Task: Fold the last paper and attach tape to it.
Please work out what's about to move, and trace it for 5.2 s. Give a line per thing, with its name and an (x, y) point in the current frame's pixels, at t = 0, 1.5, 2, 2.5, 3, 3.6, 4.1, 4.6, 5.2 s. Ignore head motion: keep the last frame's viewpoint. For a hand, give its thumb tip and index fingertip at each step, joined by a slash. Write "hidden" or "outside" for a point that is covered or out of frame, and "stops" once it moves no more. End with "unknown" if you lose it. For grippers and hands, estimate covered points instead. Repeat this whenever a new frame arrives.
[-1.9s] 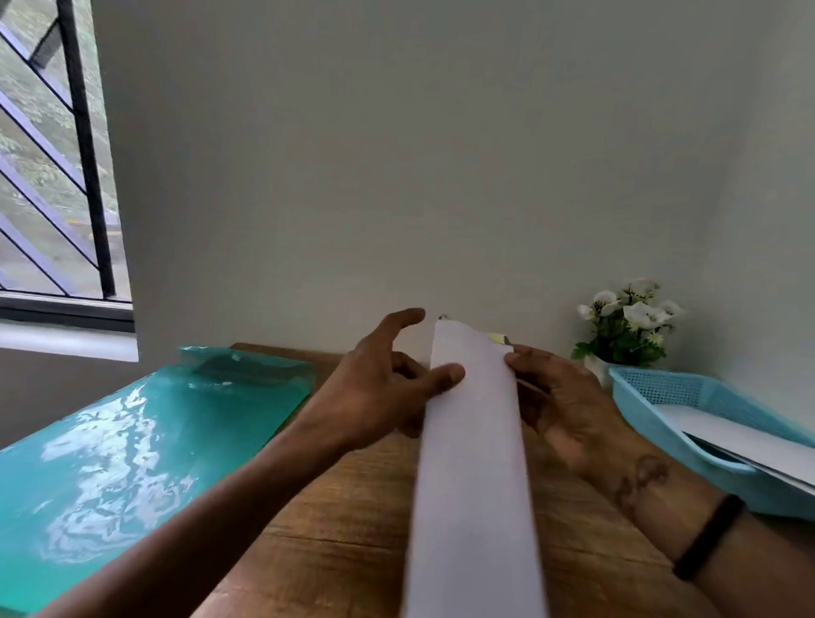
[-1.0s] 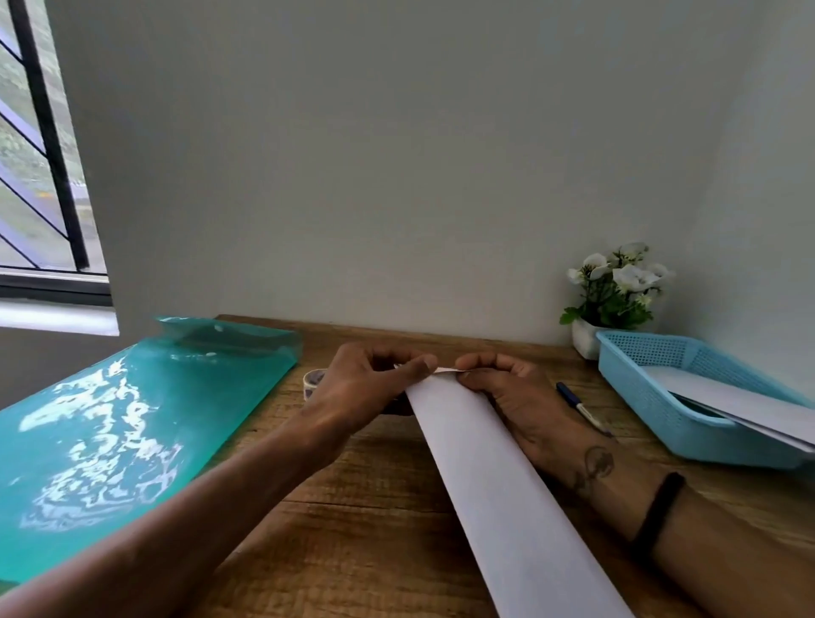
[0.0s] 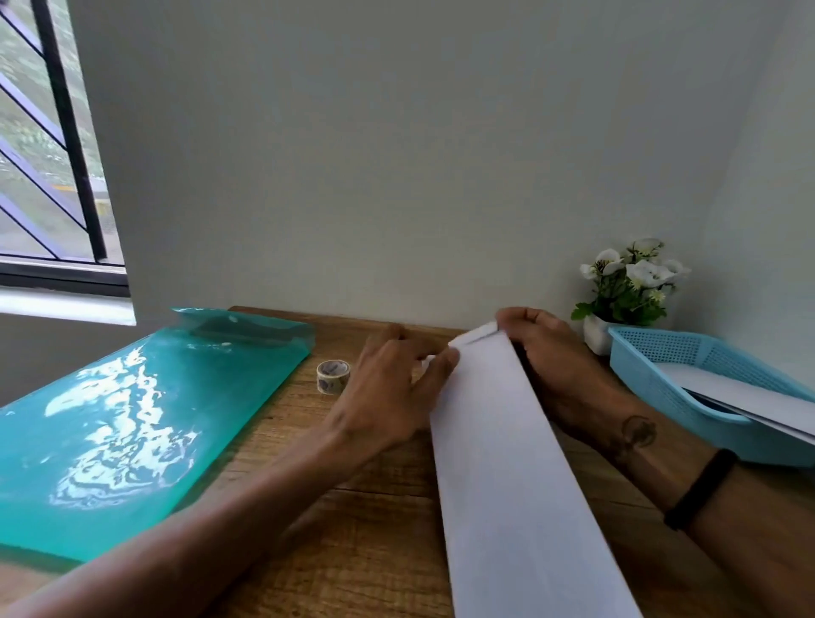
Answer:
folded white paper: (516, 471) (465, 447) stops
patterned tape roll: (334, 376) (421, 330) (453, 338) (456, 338) (466, 339) (455, 339) (443, 361) (453, 365) (450, 361)
left hand: (455, 342)/(446, 364) (440, 356)/(451, 261) (466, 365)/(445, 281) (461, 354)/(452, 313) (455, 350)/(451, 322) (452, 351)/(443, 291) (455, 353)/(467, 285) (467, 368)/(469, 285) (460, 365)/(462, 289)
right hand: (498, 310)/(489, 315) (459, 341)/(460, 321) (462, 369)/(467, 336) (461, 359)/(473, 326) (455, 368)/(472, 320) (463, 356)/(473, 327) (463, 371)/(461, 351) (468, 382)/(474, 370) (476, 359)/(487, 357)

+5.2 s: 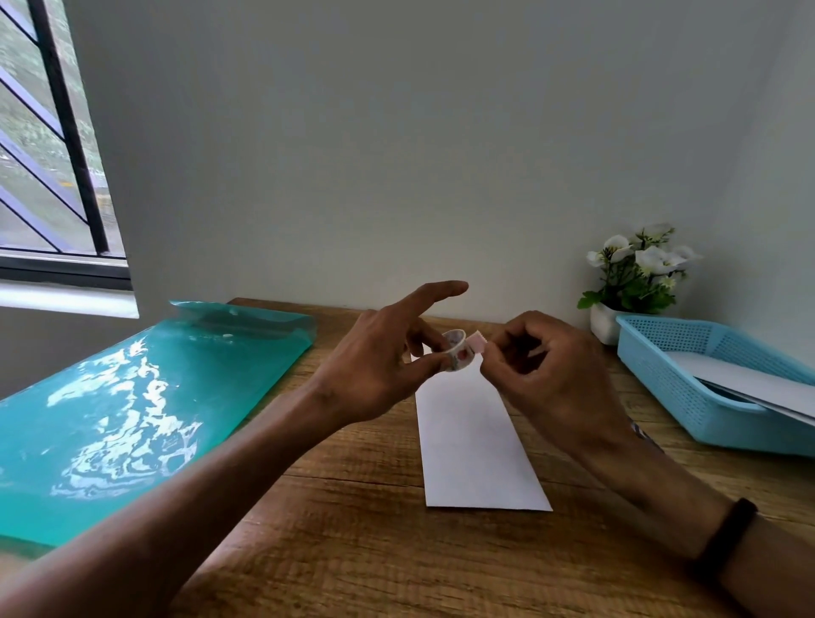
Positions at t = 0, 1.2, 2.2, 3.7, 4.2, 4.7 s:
folded white paper: (474, 436) (474, 436) (474, 436) (471, 415) (444, 330) (423, 274)
pink stamp-like tape piece: (475, 343) (454, 365) (469, 334) (497, 339) (502, 321) (456, 360)
left hand: (465, 354)/(467, 276) (457, 344)/(455, 330) (453, 340)/(450, 292) (436, 339)/(391, 318) (421, 335)/(412, 313) (395, 286)/(396, 258)
right hand: (481, 348)/(492, 346) (471, 380)/(468, 369) (477, 335)/(495, 330) (475, 376)/(513, 319) (502, 318)/(534, 286) (455, 355)/(480, 321)

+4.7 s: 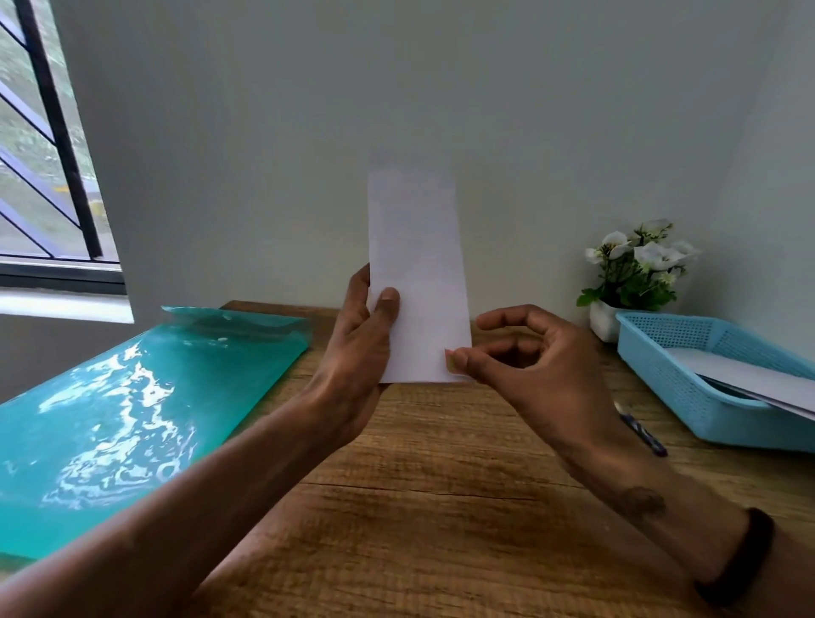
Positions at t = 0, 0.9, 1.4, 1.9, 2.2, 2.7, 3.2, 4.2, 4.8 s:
folded white paper: (419, 274) (421, 269) (422, 269) (418, 268) (431, 245) (423, 244) (436, 235) (419, 243) (434, 250)
left hand: (391, 286)/(392, 258) (392, 290)/(389, 263) (393, 293)/(394, 267) (435, 318)/(425, 308) (468, 366)/(436, 337) (454, 352)/(428, 328) (456, 354)/(436, 327) (451, 362)/(427, 321) (453, 360)/(429, 323)
right hand: (453, 355)/(479, 321) (449, 363)/(474, 326) (451, 364)/(474, 331) (456, 362)/(474, 332) (460, 360)/(479, 334) (460, 358)/(480, 322) (461, 357)/(484, 334) (474, 359)/(485, 327) (476, 363)/(484, 337)

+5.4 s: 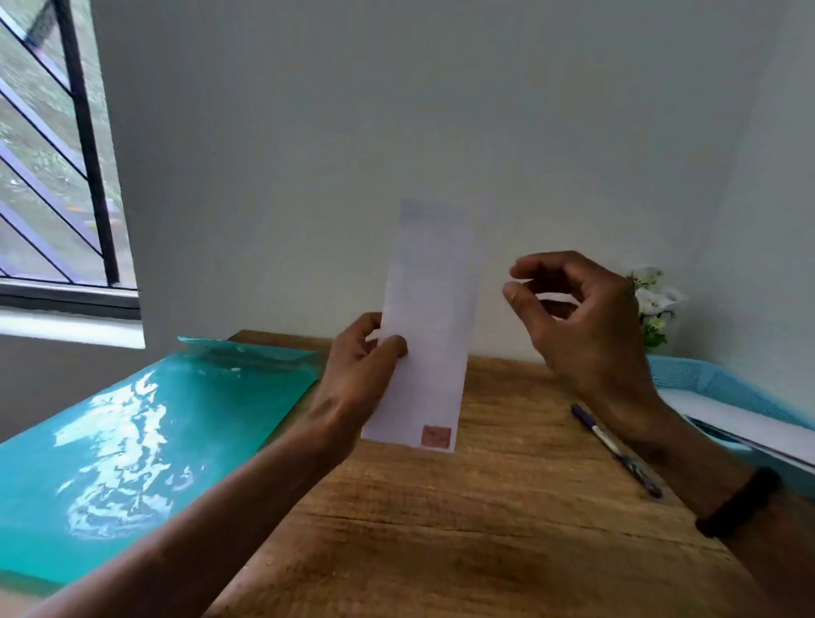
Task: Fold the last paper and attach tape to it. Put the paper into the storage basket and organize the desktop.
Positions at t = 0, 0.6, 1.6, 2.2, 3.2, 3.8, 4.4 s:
folded white paper: (427, 325) (446, 307) outside outside outside (782, 420) (773, 426)
pink stamp-like tape piece: (436, 437) (430, 413) (718, 326) hidden hidden hidden hidden
blue and white pen: (614, 449) (614, 449) (614, 449) (614, 449) (614, 449) (614, 449) (601, 430)
left hand: (395, 334)/(402, 321) (415, 315)/(414, 320) outside (813, 434)/outside outside (792, 495)/outside (744, 497)/(760, 430)
right hand: (508, 285)/(517, 259) (467, 208)/(464, 188) outside outside outside outside (759, 511)/(740, 452)

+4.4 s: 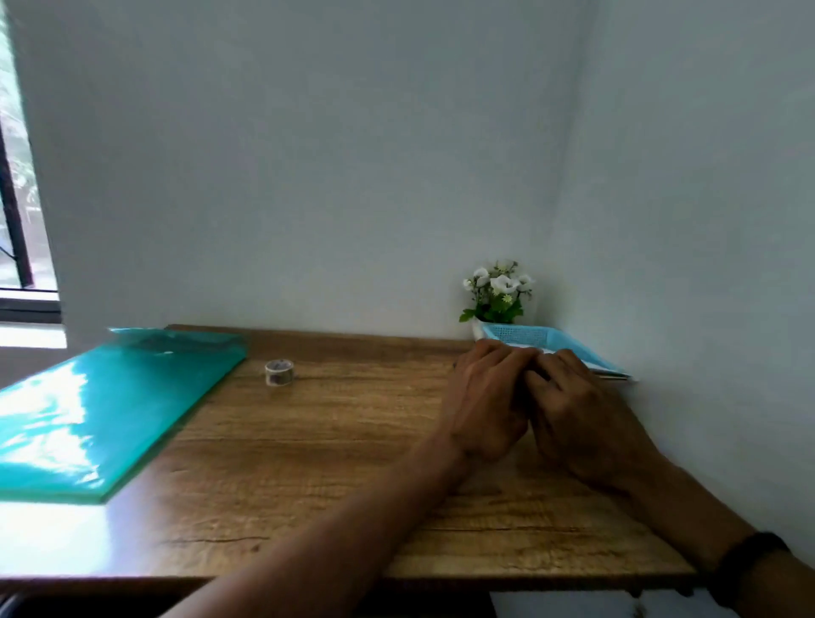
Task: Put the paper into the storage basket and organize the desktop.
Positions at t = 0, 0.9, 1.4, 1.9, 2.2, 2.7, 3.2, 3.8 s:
patterned tape roll: (279, 372) (328, 363) (427, 349) (447, 340) stops
blue and white pen: (462, 369) (456, 366) (465, 347) (462, 339) (462, 338) (468, 348) stops
teal plastic folder: (108, 408) (108, 408) (108, 408) (108, 408) (108, 408) (108, 408) (137, 415) (176, 444)
left hand: (522, 396)/(533, 356) (340, 361)/(327, 327) (424, 351)/(426, 344) (445, 339)/(445, 334) (441, 341)/(434, 321) (390, 375)/(398, 368) (135, 408)/(125, 400) (160, 367)/(163, 364)
right hand: (535, 406)/(524, 371) (474, 376)/(462, 365) (467, 361)/(461, 360) (461, 364)/(458, 353) (463, 364)/(462, 352) (387, 360)/(402, 363) (184, 368)/(181, 320) (199, 353)/(186, 352)

